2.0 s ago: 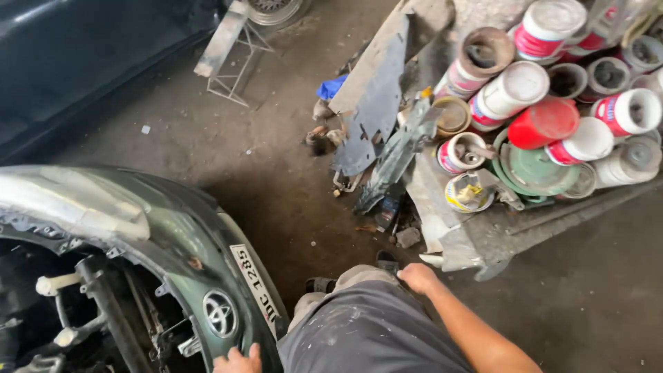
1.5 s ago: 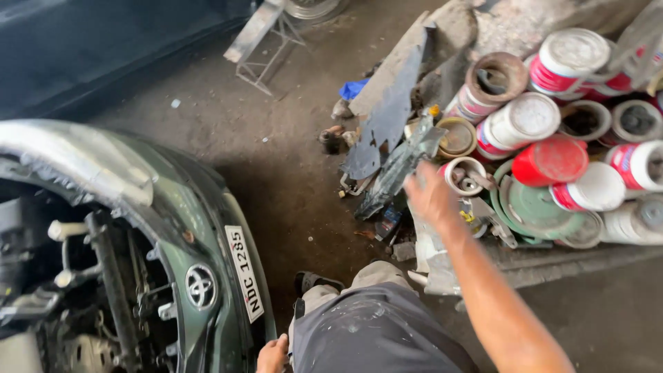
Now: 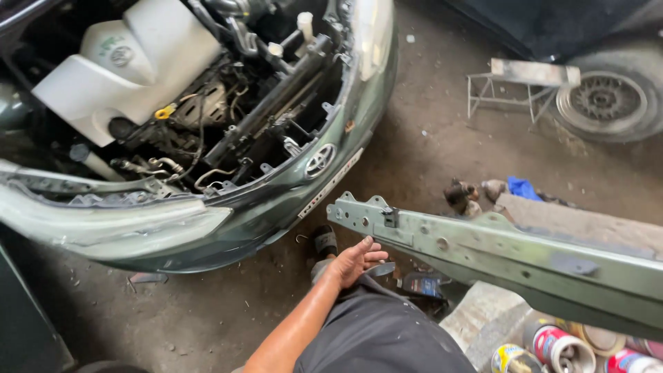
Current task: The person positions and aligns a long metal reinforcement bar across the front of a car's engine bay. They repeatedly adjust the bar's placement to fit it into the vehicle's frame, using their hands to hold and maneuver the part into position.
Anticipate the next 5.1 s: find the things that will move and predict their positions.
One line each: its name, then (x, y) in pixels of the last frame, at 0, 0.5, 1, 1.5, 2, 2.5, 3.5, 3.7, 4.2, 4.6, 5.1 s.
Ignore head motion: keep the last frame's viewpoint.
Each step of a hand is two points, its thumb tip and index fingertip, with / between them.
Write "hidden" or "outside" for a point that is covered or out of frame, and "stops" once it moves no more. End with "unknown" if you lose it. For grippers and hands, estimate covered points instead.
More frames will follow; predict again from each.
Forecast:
long gray-green metal reinforcement bar: (497, 252) (405, 245) (349, 171) (286, 140) (267, 88) (268, 68) (257, 93) (246, 98) (237, 87) (246, 100) (248, 99)
left hand: (369, 238)/(381, 245) (259, 259)/(269, 244) (212, 232)/(217, 222) (214, 211)/(222, 197) (210, 165)/(225, 153) (212, 138)/(226, 129) (208, 150)/(220, 143) (209, 149)/(216, 144) (200, 144)/(213, 142) (210, 159)/(221, 155) (241, 132)/(243, 139)

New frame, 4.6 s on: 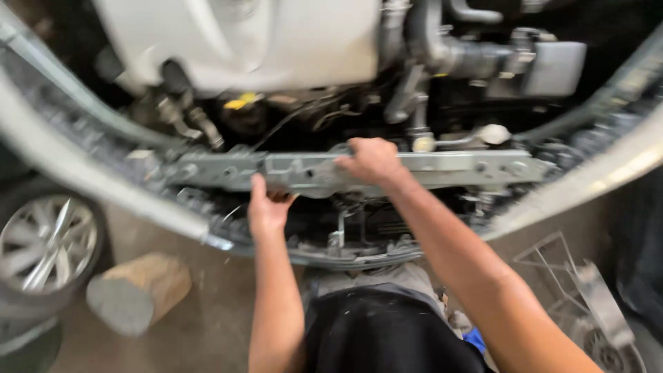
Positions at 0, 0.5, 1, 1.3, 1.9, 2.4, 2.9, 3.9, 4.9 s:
long gray-green metal reinforcement bar: (347, 172) (346, 167) (341, 170) (337, 174) (334, 179) (327, 177) (337, 174) (331, 181) (330, 175)
left hand: (256, 179)/(271, 175) (309, 192)/(305, 190) (329, 200)/(325, 191) (326, 200)/(326, 189) (316, 194)/(328, 193) (307, 189)/(315, 185) (312, 186)/(318, 184) (308, 194)/(316, 194) (308, 190)/(317, 192)
right hand: (338, 163)/(353, 151) (336, 160)/(357, 151) (331, 164)/(354, 158) (327, 165)/(351, 158) (330, 173)/(351, 160) (354, 170)/(373, 165) (368, 174)/(384, 170) (479, 173)/(487, 157) (480, 173)/(496, 158)

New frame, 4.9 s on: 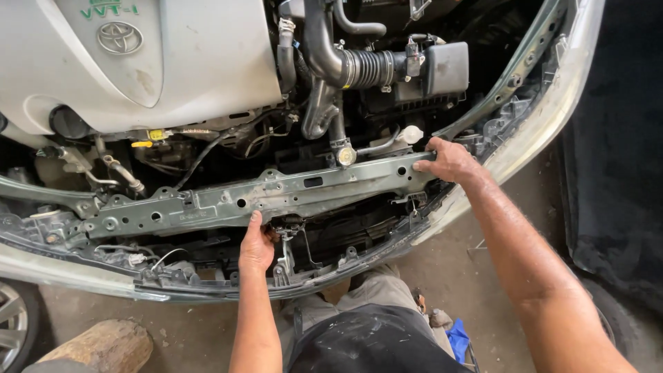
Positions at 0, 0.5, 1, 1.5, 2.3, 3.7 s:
left hand: (255, 215)/(267, 215) (253, 220)/(262, 215) (264, 220)/(264, 215) (267, 221)/(270, 221) (232, 222)/(238, 212) (224, 220)/(233, 209)
right hand: (416, 168)/(430, 150) (413, 162)/(425, 147) (415, 167)/(428, 145) (408, 180)/(420, 143) (400, 200)/(394, 161) (430, 192)/(448, 159)

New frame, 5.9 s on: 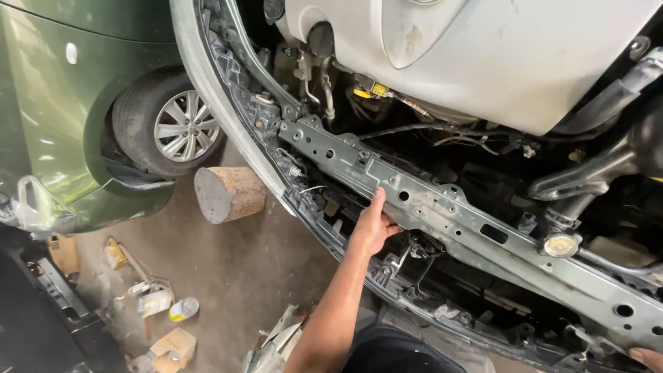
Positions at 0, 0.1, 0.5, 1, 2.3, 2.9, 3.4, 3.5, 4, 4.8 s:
long gray-green metal reinforcement bar: (443, 216) (447, 213) (437, 211) (433, 206) (464, 210) (454, 217) (459, 223) (458, 222) (464, 220) (468, 212)
left hand: (378, 191)/(398, 196) (383, 186)/(398, 191) (383, 193)/(395, 201) (386, 193)/(395, 202) (569, 287)/(562, 292) (559, 274)/(561, 257) (544, 273)/(540, 252) (539, 272)/(536, 252) (531, 262)/(543, 247) (538, 260)/(540, 243)

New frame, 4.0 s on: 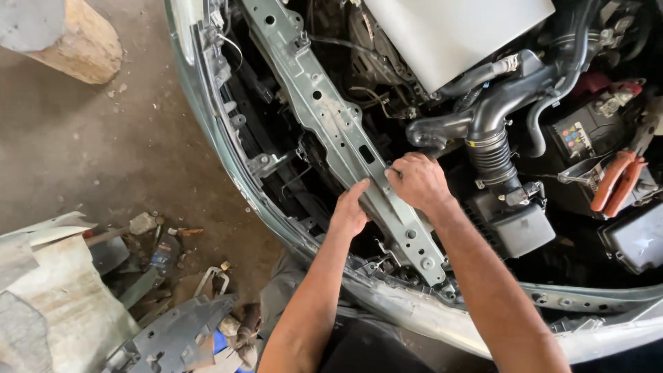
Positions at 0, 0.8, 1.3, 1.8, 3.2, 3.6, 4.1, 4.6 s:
long gray-green metal reinforcement bar: (340, 126) (345, 124) (346, 126) (342, 126) (354, 134) (356, 130) (353, 132) (362, 142)
left hand: (365, 181)/(375, 180) (370, 180)/(374, 178) (368, 174)/(363, 182) (366, 171)/(361, 178) (366, 169)/(371, 175) (363, 166)/(366, 174) (355, 170)/(361, 181) (359, 170)/(364, 191)
right hand: (389, 174)/(396, 173) (403, 178)/(405, 176) (403, 180)/(405, 177) (401, 181)/(413, 152) (313, 55)/(315, 62) (311, 44)/(310, 58) (304, 19)/(296, 42) (325, 38)/(319, 57)

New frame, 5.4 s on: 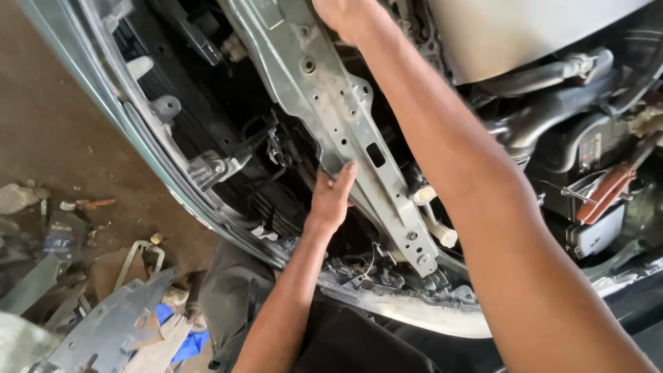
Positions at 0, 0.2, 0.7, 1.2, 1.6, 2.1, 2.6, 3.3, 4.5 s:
long gray-green metal reinforcement bar: (338, 107) (348, 117) (337, 124) (366, 165) (367, 151) (369, 161) (376, 158) (349, 143) (352, 140)
left hand: (352, 166)/(334, 156) (360, 177)/(343, 165) (346, 179)/(340, 172) (417, 251)/(425, 222) (387, 227)/(382, 204) (388, 236)/(387, 195) (426, 235)/(393, 205) (431, 242)/(399, 205) (427, 247)/(415, 185)

